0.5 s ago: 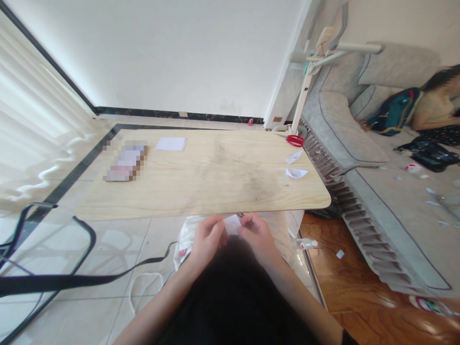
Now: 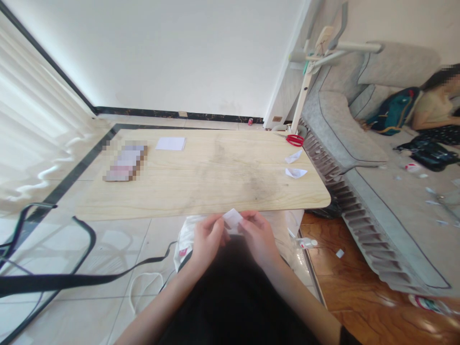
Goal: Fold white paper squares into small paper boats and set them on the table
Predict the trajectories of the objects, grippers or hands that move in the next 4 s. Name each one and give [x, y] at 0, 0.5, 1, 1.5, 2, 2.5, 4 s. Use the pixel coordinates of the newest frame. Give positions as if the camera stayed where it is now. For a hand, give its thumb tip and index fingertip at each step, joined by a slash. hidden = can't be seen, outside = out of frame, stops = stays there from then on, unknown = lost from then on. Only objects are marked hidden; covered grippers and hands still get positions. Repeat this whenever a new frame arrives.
left hand: [222, 220]/[230, 227] [223, 220]/[231, 227] [224, 220]/[232, 228] [224, 221]/[232, 230] [232, 219]/[234, 224] [233, 227]/[234, 233] [233, 219]/[239, 221]

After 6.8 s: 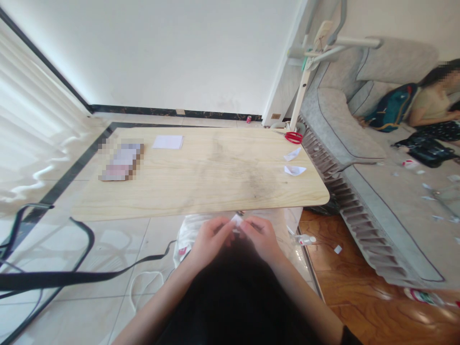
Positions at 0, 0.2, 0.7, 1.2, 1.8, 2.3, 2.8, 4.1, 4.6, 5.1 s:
left hand: [236, 220]/[235, 237] [236, 224]/[233, 241] [237, 228]/[232, 247] [238, 230]/[231, 249] [239, 230]/[231, 249] [236, 225]/[228, 245] [232, 228]/[225, 249] [236, 227]/[230, 248] [232, 226]/[228, 243] [236, 227]/[234, 238]
right hand: [240, 222]/[241, 237] [239, 225]/[241, 240] [239, 227]/[243, 246] [239, 228]/[246, 243] [240, 226]/[247, 242] [238, 228]/[250, 243] [241, 227]/[249, 245] [239, 231]/[248, 247] [241, 228]/[245, 243] [241, 223]/[241, 233]

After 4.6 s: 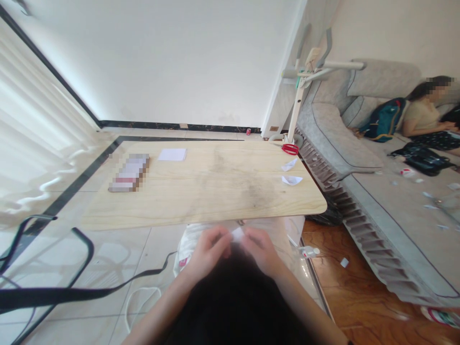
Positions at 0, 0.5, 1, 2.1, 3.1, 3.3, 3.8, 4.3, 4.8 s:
left hand: [232, 234]/[228, 251] [236, 234]/[234, 246] [232, 228]/[228, 243] [231, 227]/[235, 228] [232, 229]/[233, 222] [233, 229]/[234, 222] [229, 228]/[233, 221] [230, 231]/[237, 222] [231, 229]/[231, 219]
right hand: [240, 236]/[245, 252] [241, 231]/[241, 241] [241, 231]/[240, 237] [244, 230]/[237, 227] [240, 231]/[234, 225] [240, 232]/[235, 226] [243, 234]/[240, 235] [243, 232]/[239, 230] [240, 234]/[237, 228]

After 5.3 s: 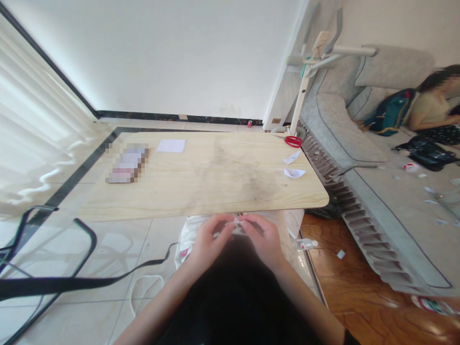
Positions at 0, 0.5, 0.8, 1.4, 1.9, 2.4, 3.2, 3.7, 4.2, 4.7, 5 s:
left hand: [234, 223]/[235, 223] [236, 227]/[238, 216] [237, 229]/[239, 215] [237, 229]/[241, 219] [235, 231]/[240, 219] [236, 230]/[240, 218] [232, 227]/[237, 217] [230, 226]/[236, 217] [230, 223]/[237, 219] [234, 220]/[232, 217] [232, 222]/[233, 215]
right hand: [242, 223]/[238, 221] [244, 223]/[240, 219] [243, 227]/[236, 225] [242, 227]/[236, 215] [241, 229]/[231, 213] [243, 228]/[235, 215] [241, 225]/[235, 215] [244, 224]/[238, 220] [244, 226]/[238, 222] [241, 224]/[238, 217] [238, 224]/[236, 223]

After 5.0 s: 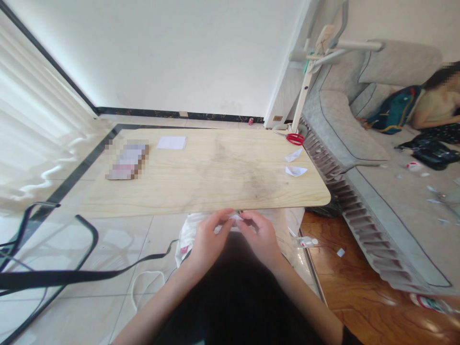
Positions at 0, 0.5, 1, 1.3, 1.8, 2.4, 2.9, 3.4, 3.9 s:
left hand: [232, 220]/[234, 213] [234, 221]/[236, 220] [240, 227]/[240, 228] [240, 226]/[239, 236] [238, 224]/[238, 232] [233, 220]/[234, 224] [235, 221]/[237, 224] [235, 225]/[239, 221] [235, 225]/[240, 225]

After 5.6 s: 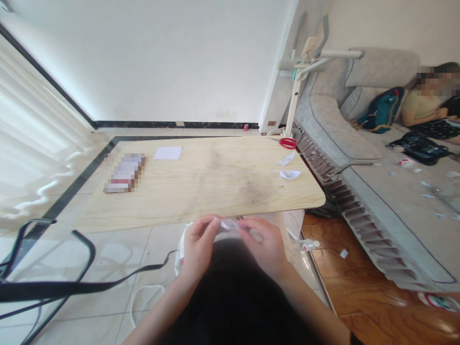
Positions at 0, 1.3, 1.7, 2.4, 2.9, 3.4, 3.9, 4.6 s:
left hand: [216, 220]/[220, 221] [233, 222]/[232, 219] [230, 223]/[230, 220] [230, 224]/[231, 215] [232, 228]/[233, 213] [232, 226]/[232, 223] [229, 224]/[227, 221] [230, 225]/[232, 227]

